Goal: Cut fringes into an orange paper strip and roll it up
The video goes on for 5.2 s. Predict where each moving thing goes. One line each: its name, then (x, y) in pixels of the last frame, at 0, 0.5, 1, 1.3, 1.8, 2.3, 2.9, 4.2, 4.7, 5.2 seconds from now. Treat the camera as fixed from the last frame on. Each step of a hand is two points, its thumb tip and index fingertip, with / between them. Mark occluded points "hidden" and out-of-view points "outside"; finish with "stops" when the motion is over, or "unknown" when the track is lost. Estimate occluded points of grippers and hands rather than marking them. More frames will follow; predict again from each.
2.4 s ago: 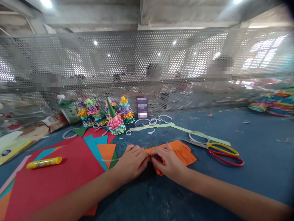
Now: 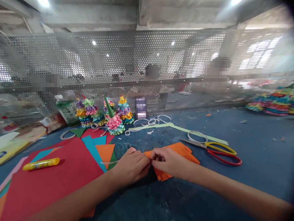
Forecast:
orange fringed paper strip: (175, 153) (175, 153) (174, 155) (174, 155) (174, 155) (170, 166) (170, 171) (170, 175) (170, 175) (171, 178)

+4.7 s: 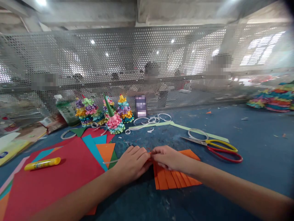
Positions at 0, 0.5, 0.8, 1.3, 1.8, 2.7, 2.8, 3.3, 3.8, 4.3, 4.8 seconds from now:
orange fringed paper strip: (171, 173) (171, 175) (171, 175) (170, 176) (170, 177) (171, 180) (171, 179) (157, 168) (155, 169) (161, 177) (159, 158)
left hand: (150, 162)/(148, 160) (149, 161)/(147, 160) (150, 161)/(148, 158) (149, 160)/(148, 160) (149, 162)/(148, 160) (149, 160)/(148, 159) (149, 160)/(148, 158) (142, 152)/(141, 154) (144, 153)/(142, 152) (132, 155)/(133, 152) (138, 156)/(134, 162)
right hand: (154, 159)/(153, 162) (155, 161)/(154, 160) (156, 161)/(154, 161) (155, 159)/(155, 160) (155, 159)/(154, 161) (155, 158)/(156, 162) (153, 158)/(155, 163) (157, 152)/(158, 157) (164, 164)/(164, 163) (166, 166)/(158, 156) (166, 143)/(161, 145)

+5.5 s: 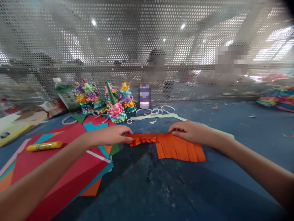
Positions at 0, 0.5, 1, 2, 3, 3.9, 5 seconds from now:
orange fringed paper strip: (164, 144) (134, 110) (127, 105) (135, 108) (130, 115) (135, 115) (158, 150)
green paper cone tree with pink curls: (116, 107) (116, 107) (116, 107) (116, 107) (119, 108) (124, 103) (128, 106)
left hand: (132, 138)/(132, 138) (105, 106)/(106, 107) (110, 102)/(111, 103) (109, 103)/(111, 104) (115, 110)/(112, 110) (115, 109)/(120, 105) (152, 166)/(147, 154)
right hand: (174, 132)/(170, 135) (144, 104)/(141, 105) (134, 99)/(134, 95) (141, 96)/(141, 101) (115, 103)/(116, 102) (129, 97)/(130, 99) (160, 136)/(160, 139)

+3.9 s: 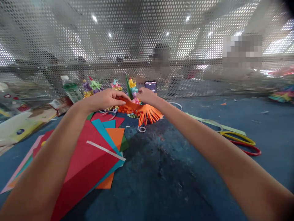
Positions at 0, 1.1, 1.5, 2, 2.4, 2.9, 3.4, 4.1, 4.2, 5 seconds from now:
orange fringed paper strip: (142, 112) (168, 146) (171, 138) (172, 138) (171, 138) (172, 137) (173, 141) (175, 139) (175, 139) (176, 141)
left hand: (124, 106)/(128, 102) (163, 162)/(157, 150) (162, 151)/(160, 155) (159, 147)/(157, 149) (160, 149)/(156, 154) (159, 151)/(159, 151) (156, 157)/(160, 152) (160, 154)/(157, 153) stops
right hand: (136, 94)/(137, 96) (169, 133)/(170, 136) (166, 150)/(163, 152) (163, 150)/(163, 152) (164, 151)/(164, 154) (165, 150)/(164, 151) (165, 153)/(167, 153) (168, 154)/(167, 156) (168, 154)/(166, 154) (166, 154)/(165, 156)

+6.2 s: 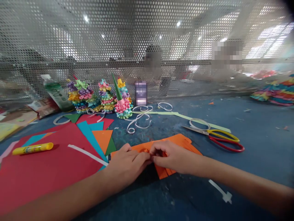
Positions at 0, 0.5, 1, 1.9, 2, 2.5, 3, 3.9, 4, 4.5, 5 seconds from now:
orange fringed paper strip: (163, 146) (163, 158) (166, 164) (165, 170) (164, 170) (164, 172) (164, 174) (165, 174) (165, 174) (165, 176) (164, 177)

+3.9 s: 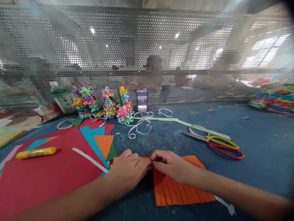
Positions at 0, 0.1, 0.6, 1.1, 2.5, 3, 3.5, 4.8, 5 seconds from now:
orange fringed paper strip: (166, 180) (166, 181) (166, 183) (165, 184) (166, 189) (151, 163) (157, 166) (157, 169) (156, 168)
left hand: (150, 166)/(149, 164) (150, 166)/(149, 163) (146, 166)/(146, 167) (146, 166)/(147, 165) (148, 168)/(148, 164) (137, 148)/(138, 146) (149, 183)/(149, 177) (145, 157)/(150, 158) (147, 161)/(146, 160)
right hand: (155, 164)/(154, 167) (154, 164)/(154, 167) (158, 166)/(156, 167) (158, 165)/(155, 166) (157, 165)/(156, 168) (158, 160)/(152, 157) (166, 157)/(165, 153) (149, 162)/(149, 164) (148, 166)/(149, 167)

